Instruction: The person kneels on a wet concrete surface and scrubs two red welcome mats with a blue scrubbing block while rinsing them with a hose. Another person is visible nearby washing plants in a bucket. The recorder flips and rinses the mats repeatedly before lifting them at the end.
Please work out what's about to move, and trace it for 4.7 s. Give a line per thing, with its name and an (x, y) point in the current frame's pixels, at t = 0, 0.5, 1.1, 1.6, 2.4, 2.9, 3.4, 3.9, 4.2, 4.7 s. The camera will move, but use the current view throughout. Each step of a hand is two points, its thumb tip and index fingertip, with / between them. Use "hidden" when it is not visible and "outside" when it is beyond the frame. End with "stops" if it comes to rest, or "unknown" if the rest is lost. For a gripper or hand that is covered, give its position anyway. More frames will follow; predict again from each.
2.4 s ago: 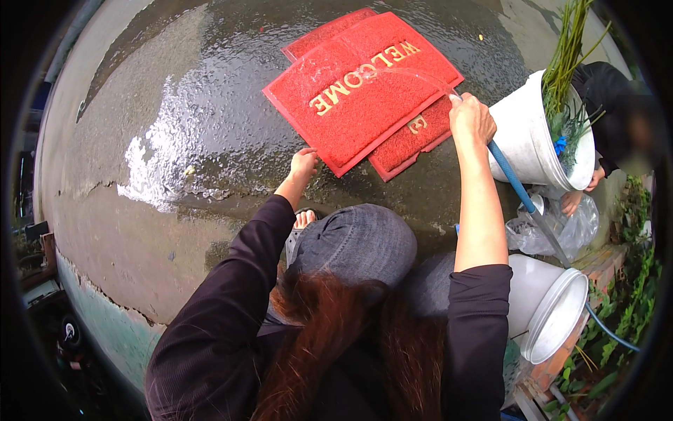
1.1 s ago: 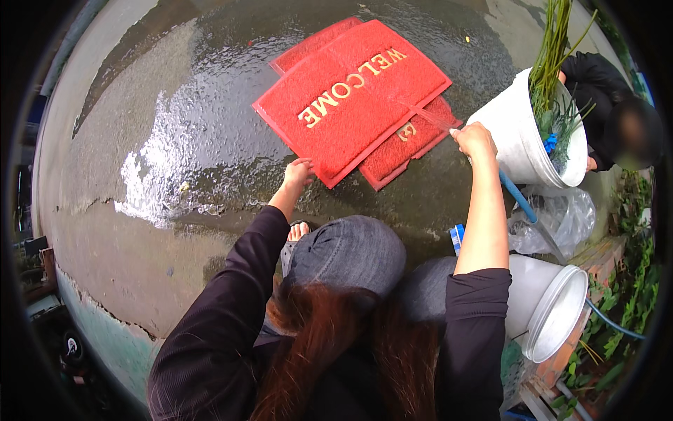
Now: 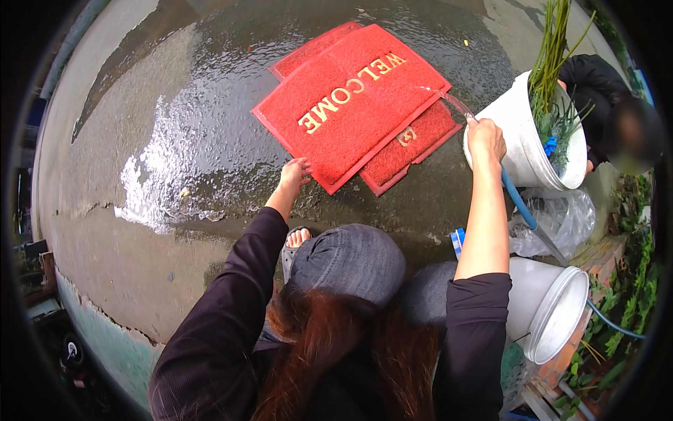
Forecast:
blue water hose: (519, 202) (521, 203) (521, 202) (504, 194) (521, 197) (523, 196) (520, 188) (530, 177) (523, 175) (520, 171)
left hand: (302, 159)/(306, 159) (326, 186)/(331, 162) (321, 185)/(330, 164) (335, 156)/(333, 154) (329, 154)/(330, 152) (330, 174)/(333, 164) (333, 185)/(333, 165) (331, 189)/(336, 165) (329, 188)/(335, 165) (326, 194)/(333, 165)
right hand: (472, 119)/(479, 129) (473, 121)/(482, 132) (442, 139)/(450, 150) (399, 150)/(411, 160) (474, 118)/(483, 128) (477, 113)/(486, 118) (464, 104)/(472, 111) (483, 87)/(492, 93) (469, 93)/(480, 103) (469, 92)/(479, 101)

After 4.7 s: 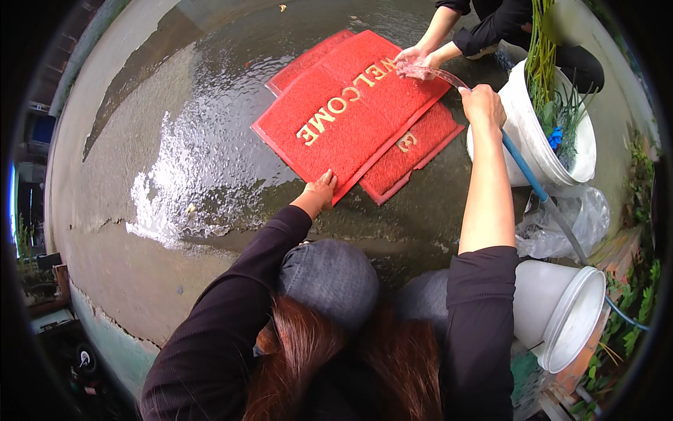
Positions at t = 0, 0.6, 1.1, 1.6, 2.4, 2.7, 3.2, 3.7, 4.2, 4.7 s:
red welcome mat with bright lettering: (351, 108) (349, 107) (348, 106) (364, 104) (364, 102) stops
blue water hose: (525, 168) (528, 174) (526, 174) (618, 208) (643, 199) (636, 192) (632, 185) stops
right hand: (463, 88)/(475, 98) (470, 90)/(483, 100) (469, 91)/(481, 101) (582, 103)/(592, 111) (607, 110)/(617, 108) (595, 111)/(604, 105) (582, 112)/(593, 121) (582, 111)/(594, 117) (576, 117)/(585, 117) (573, 135)/(581, 140)

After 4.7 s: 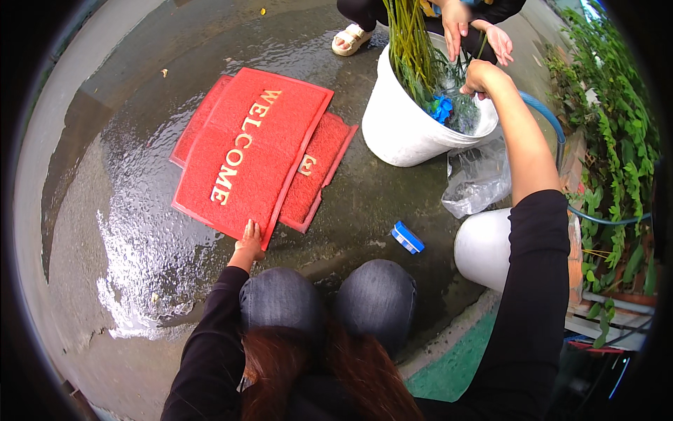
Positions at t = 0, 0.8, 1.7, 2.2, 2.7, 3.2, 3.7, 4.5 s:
red welcome mat with bright lettering: (252, 151) (254, 151) (254, 151) (253, 152) (252, 153) (246, 156) (236, 163) (216, 157)
blue water hose: (547, 114) (554, 111) (557, 112) (555, 120) (558, 126) (553, 155) (422, 186) (436, 200)
right hand: (464, 93)/(475, 94) (489, 89)/(490, 80) (490, 99)/(492, 88) (485, 87)/(489, 78) (481, 85)/(494, 76) (469, 94)/(482, 90) (314, 170)/(332, 166) (351, 163)/(365, 160)

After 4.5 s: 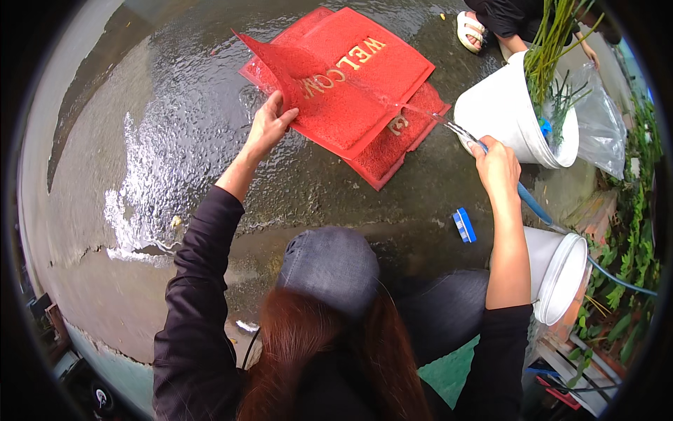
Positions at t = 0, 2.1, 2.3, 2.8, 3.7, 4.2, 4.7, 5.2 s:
red welcome mat with bright lettering: (336, 82) (345, 92) (348, 95) (348, 95) (331, 30) outside (381, 58) (415, 79)
blue water hose: (534, 206) (556, 225) (553, 227) (556, 228) (562, 230) (565, 231) (555, 221) (535, 217)
left hand: (295, 109)/(291, 98) (377, 160)/(382, 142) (391, 175)/(387, 146) (393, 144)/(391, 121) (294, 2)/outside unknown
right hand: (475, 145)/(484, 147) (513, 170)/(519, 174) (506, 174)/(511, 177) unknown

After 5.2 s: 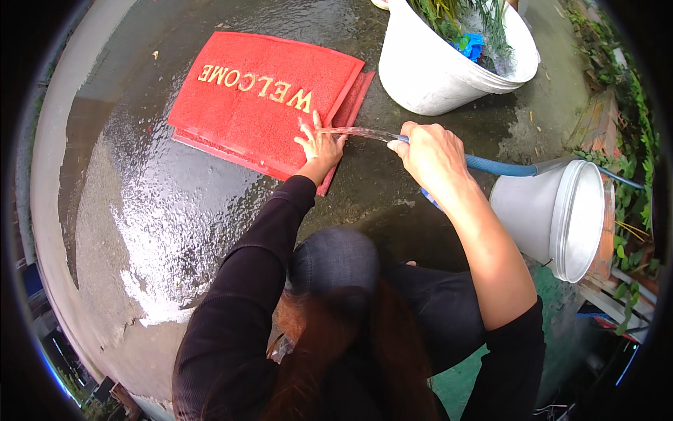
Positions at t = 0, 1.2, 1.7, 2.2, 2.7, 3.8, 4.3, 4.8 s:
red welcome mat with bright lettering: (263, 95) (263, 95) (233, 83) (255, 84) (256, 88) (272, 103) (255, 108) (251, 109)
worn red welcome mat with chipped edge: (349, 107) (349, 107) (294, 71) (304, 110) (339, 86) (306, 129) (329, 123) (327, 114)
blue water hose: (500, 167) (506, 160) (475, 137) (444, 126) (420, 124) (436, 121) (468, 131) (457, 134)
left hand: (340, 141)/(330, 122) (325, 133)/(318, 120) (278, 107)/(275, 104) (281, 131)/(286, 118) (294, 138)/(304, 114) (297, 138)/(295, 125) (318, 147)/(316, 125) (313, 140)/(315, 127)
right hand: (396, 144)/(412, 144) (396, 125)/(412, 126) (345, 111)/(359, 112) (332, 96)/(344, 100) (327, 110)/(328, 114) (336, 100)/(337, 105) (357, 112)/(373, 104) (333, 131)/(351, 120)

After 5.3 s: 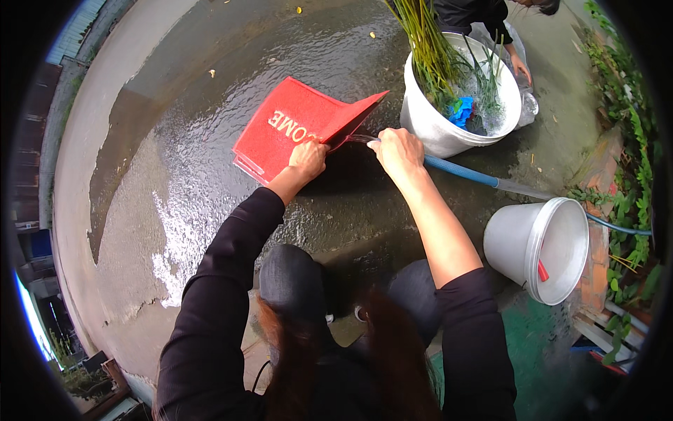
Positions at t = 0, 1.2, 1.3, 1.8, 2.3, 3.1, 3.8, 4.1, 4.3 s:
red welcome mat with bright lettering: (297, 126) (238, 51) (241, 42) (258, 18) (194, 110) (153, 249) (194, 322) (214, 329) (234, 323)
worn red welcome mat with chipped edge: (347, 128) (232, 162) (228, 152) (254, 127) (274, 197) (226, 323) (250, 377) (294, 378) (316, 369)
blue water hose: (463, 172) (572, 198) (578, 189) (565, 161) (554, 171) (589, 208) (605, 254) (580, 277) (558, 297)
left hand: (323, 158)/(326, 150) (181, 140)/(198, 114) (181, 145)/(198, 113) (171, 135)/(189, 98) (159, 227)/(164, 191) (154, 346)/(149, 319) (184, 395)/(181, 376) (215, 410)/(212, 395) (239, 411)/(236, 395)
right hand: (372, 141)/(383, 144) (361, 97)/(405, 113) (362, 88)/(407, 100) (399, 82)/(429, 104) (478, 176)/(477, 160) (530, 169)/(530, 166) (574, 245)/(574, 243) (547, 282)/(546, 282) (527, 291)/(527, 292)

